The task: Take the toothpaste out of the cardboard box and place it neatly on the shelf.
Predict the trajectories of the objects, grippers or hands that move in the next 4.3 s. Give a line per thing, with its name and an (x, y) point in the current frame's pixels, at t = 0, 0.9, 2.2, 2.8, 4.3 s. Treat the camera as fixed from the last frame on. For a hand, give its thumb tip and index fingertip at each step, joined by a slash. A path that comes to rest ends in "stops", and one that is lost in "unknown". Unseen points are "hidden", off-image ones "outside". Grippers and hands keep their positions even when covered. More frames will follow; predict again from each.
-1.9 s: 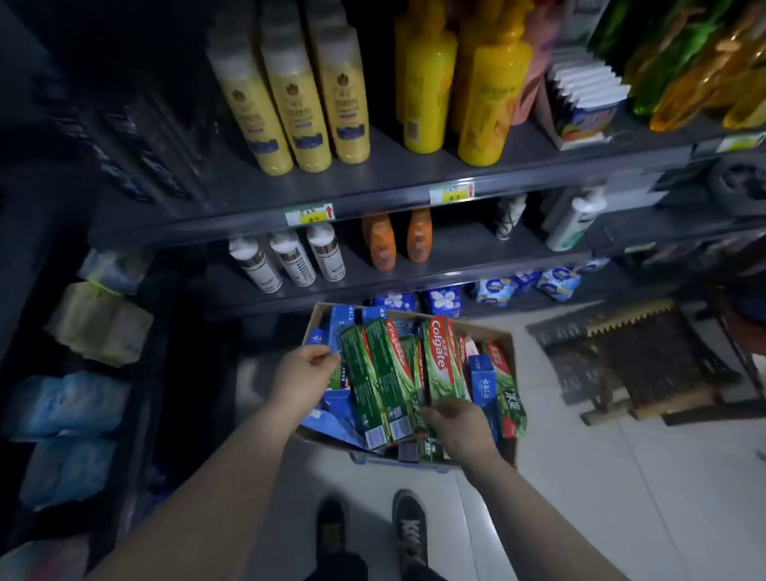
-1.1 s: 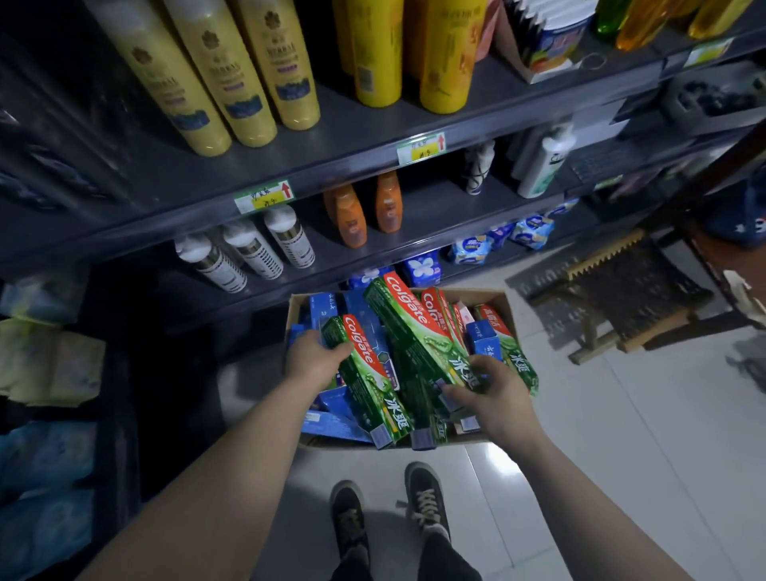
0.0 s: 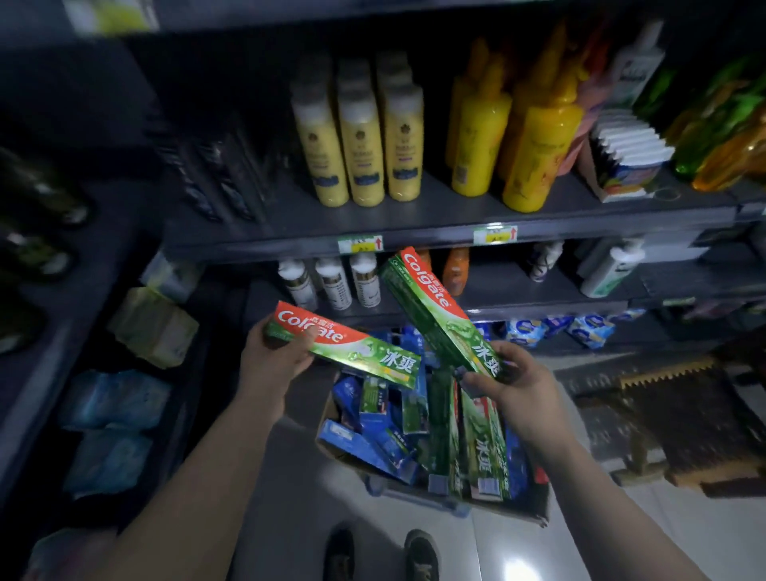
green and red Colgate toothpaste box: (345, 344) outside hidden hidden outside
green and red Colgate toothpaste box: (443, 314) outside outside outside outside
right hand: (461, 382)/(479, 354) (38, 266)/(21, 205) outside outside outside

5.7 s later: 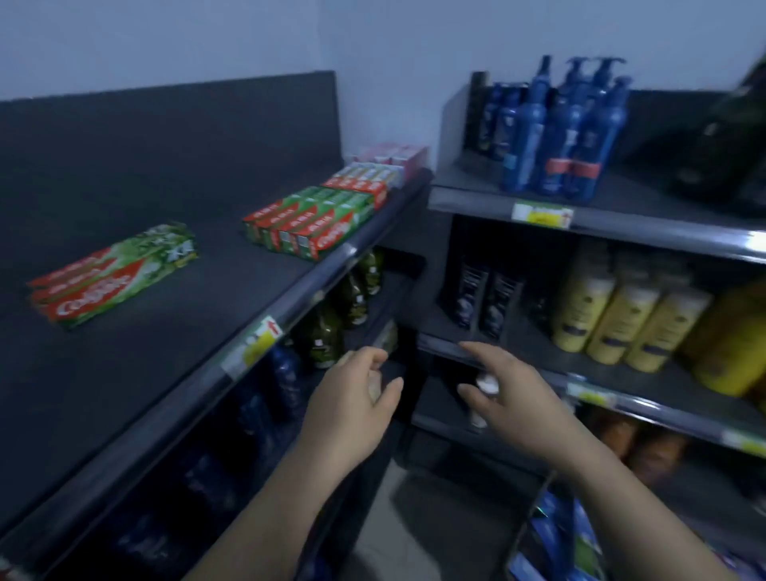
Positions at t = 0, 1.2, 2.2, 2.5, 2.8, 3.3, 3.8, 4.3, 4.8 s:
green and red Colgate toothpaste box: hidden outside outside outside outside (602, 467) (383, 355) (43, 315) outside
green and red Colgate toothpaste box: hidden outside outside outside outside (727, 471) (497, 315) (282, 269) (175, 285)
left hand: (400, 374)/(390, 351) outside outside/(671, 554) outside/(680, 558) (690, 558)/(668, 526) (564, 450)/(555, 436) (343, 373)/(313, 359) outside outside
right hand: (456, 381)/(455, 335) outside outside outside outside outside (544, 371)/(533, 357) (331, 299)/(332, 284) (231, 269)/(225, 250)

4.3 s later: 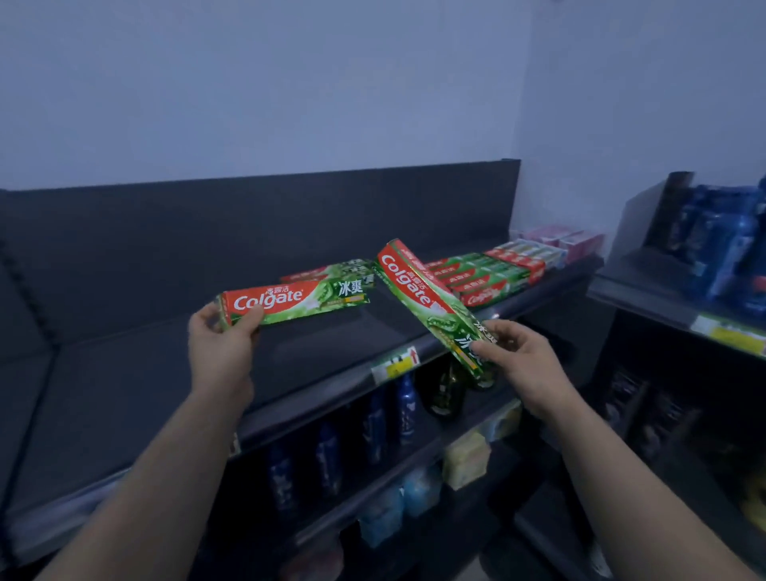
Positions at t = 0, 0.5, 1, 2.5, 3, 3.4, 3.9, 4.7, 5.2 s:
green and red Colgate toothpaste box: (296, 298) (239, 260) (258, 260) (353, 305) stops
green and red Colgate toothpaste box: (437, 311) (359, 303) (342, 299) (338, 289) stops
left hand: (258, 303)/(229, 301) (213, 270)/(192, 275) (237, 267)/(225, 269) (335, 313)/(307, 305) (340, 305)/(321, 292) (377, 320)/(365, 307) (502, 468)/(492, 447) outside outside
right hand: (469, 346)/(473, 334) (398, 302)/(398, 287) (380, 291)/(375, 273) (404, 276)/(394, 258) (391, 285)/(382, 262) (426, 316)/(421, 292) (575, 500)/(575, 461) unknown

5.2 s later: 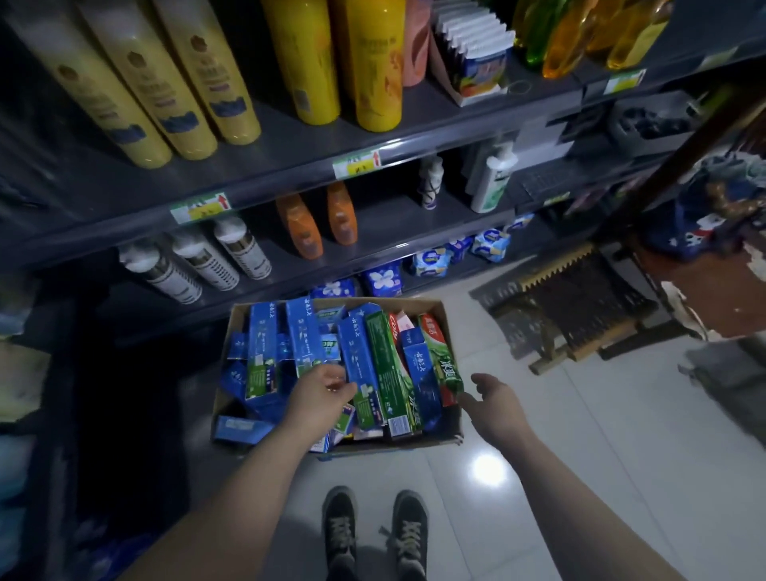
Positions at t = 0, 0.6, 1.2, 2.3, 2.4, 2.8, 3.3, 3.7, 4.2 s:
green and red Colgate toothpaste box: (439, 356) (441, 353) (452, 344) (458, 329) (457, 325) (423, 285) (249, 262) outside hidden
green and red Colgate toothpaste box: (393, 371) (393, 371) (393, 371) (404, 382) (399, 375) (350, 328) (148, 340) outside hidden
left hand: (354, 382)/(346, 370) (370, 363)/(364, 352) (369, 355)/(359, 343) (403, 340)/(393, 307) (393, 335)/(383, 301) (315, 310)/(298, 281) (47, 361)/outside unknown
right hand: (458, 387)/(475, 373) (447, 371)/(466, 375) (465, 370)/(465, 385) (481, 374)/(487, 356) (481, 365)/(485, 349) (474, 320)/(457, 309) (339, 289)/(308, 283) outside unknown

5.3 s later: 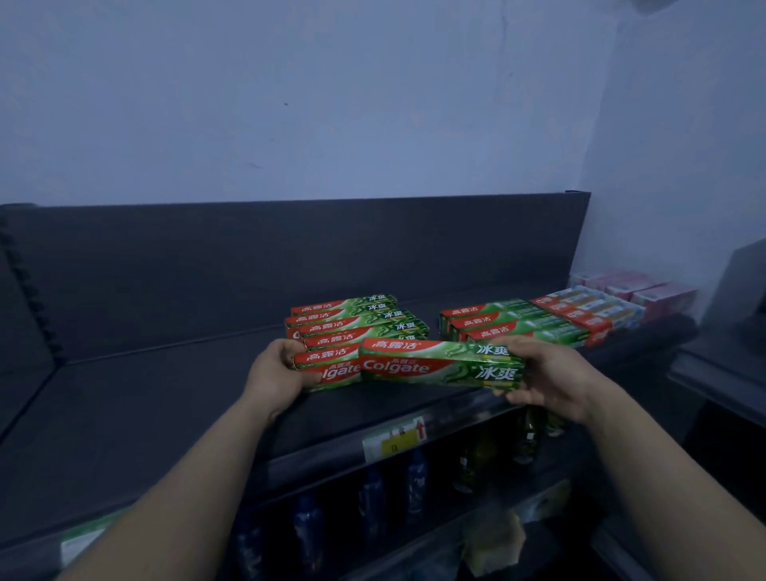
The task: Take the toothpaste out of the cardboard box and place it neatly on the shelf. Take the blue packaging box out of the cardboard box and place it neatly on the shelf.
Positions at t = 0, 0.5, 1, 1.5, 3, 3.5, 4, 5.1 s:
green and red Colgate toothpaste box: (440, 363) (397, 366) (376, 375) (374, 377) hidden hidden hidden hidden
green and red Colgate toothpaste box: (341, 363) (358, 351) (366, 349) (368, 349) hidden hidden hidden hidden
left hand: (321, 378)/(306, 354) (304, 373)/(296, 355) (302, 363)/(297, 354) (303, 359)/(295, 346) outside outside outside outside
right hand: (505, 347)/(484, 347) (442, 342)/(437, 346) (421, 350)/(428, 346) (428, 357)/(431, 327) unknown

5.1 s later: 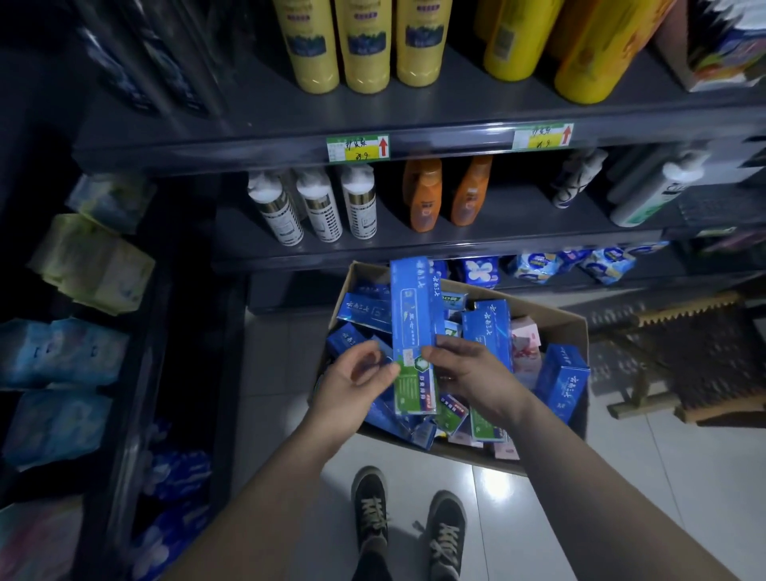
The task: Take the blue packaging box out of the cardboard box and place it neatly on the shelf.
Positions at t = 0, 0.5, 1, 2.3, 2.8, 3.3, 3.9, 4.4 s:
blue toothpaste box with green end: (414, 335) (361, 361) (322, 345) hidden hidden hidden hidden hidden
left hand: (395, 367)/(386, 343) (327, 327)/(320, 315) (276, 330)/(263, 326) unknown
right hand: (421, 351)/(415, 347) (444, 342)/(449, 341) (430, 363)/(433, 363) unknown

